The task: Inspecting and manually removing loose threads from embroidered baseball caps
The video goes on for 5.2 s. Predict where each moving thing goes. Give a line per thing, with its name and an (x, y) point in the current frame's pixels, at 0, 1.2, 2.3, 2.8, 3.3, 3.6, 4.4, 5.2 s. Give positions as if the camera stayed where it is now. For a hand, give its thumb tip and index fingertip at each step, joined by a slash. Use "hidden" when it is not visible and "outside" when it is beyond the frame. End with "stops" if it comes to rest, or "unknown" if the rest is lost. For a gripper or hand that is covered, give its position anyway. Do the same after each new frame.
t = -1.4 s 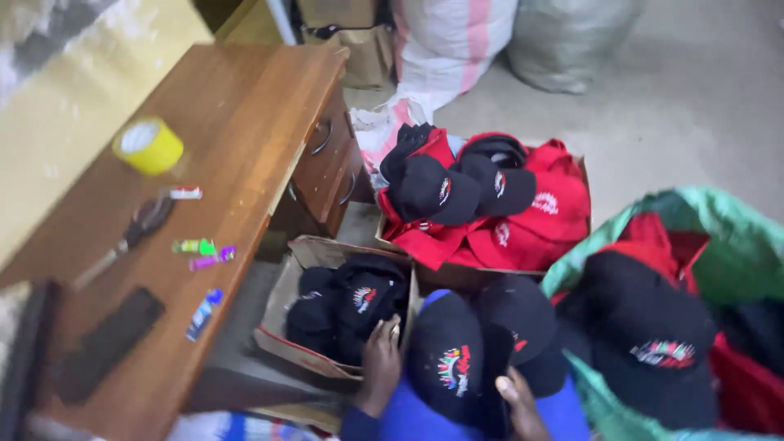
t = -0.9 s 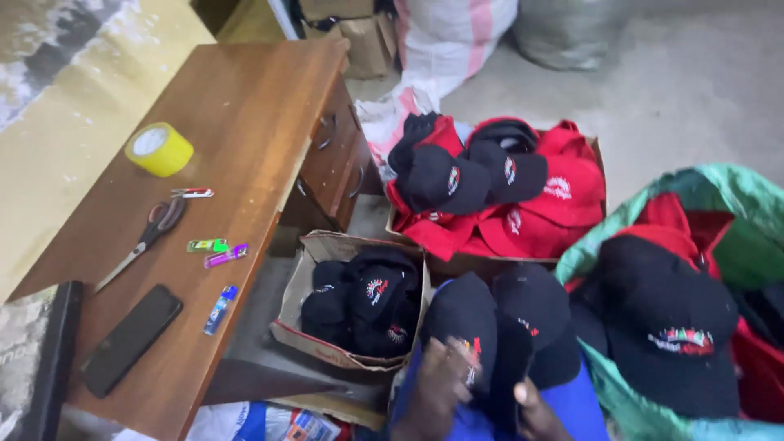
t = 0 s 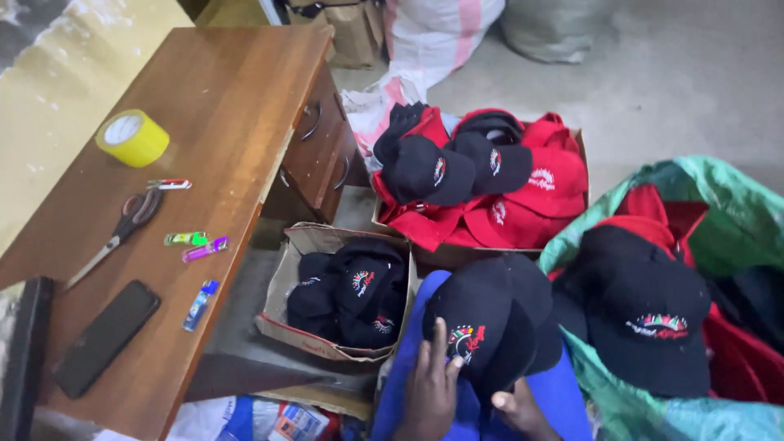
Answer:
black baseball cap with colorful embroidered logo: (475, 328) (490, 329) (490, 330) (491, 333) (479, 334) stops
left hand: (461, 366)/(438, 328) (473, 366)/(468, 335) (474, 360)/(470, 331) (467, 359)/(470, 330) (449, 358)/(456, 334) (446, 361)/(452, 338) (438, 363)/(446, 344) (444, 368)/(445, 344)
right hand: (494, 402)/(486, 348) (486, 407)/(497, 350) (484, 414)/(498, 357) (487, 419)/(505, 358) (509, 389)/(502, 347) (516, 380)/(501, 342) (516, 374)/(498, 344) (510, 387)/(485, 354)

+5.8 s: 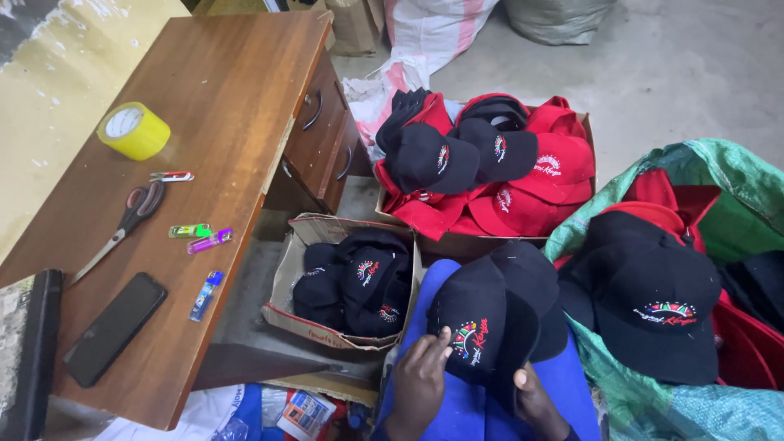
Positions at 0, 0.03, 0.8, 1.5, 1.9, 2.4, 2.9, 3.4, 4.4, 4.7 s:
right hand: (516, 376)/(491, 344) (517, 376)/(492, 343) (517, 379)/(493, 343) (516, 380)/(504, 338) stops

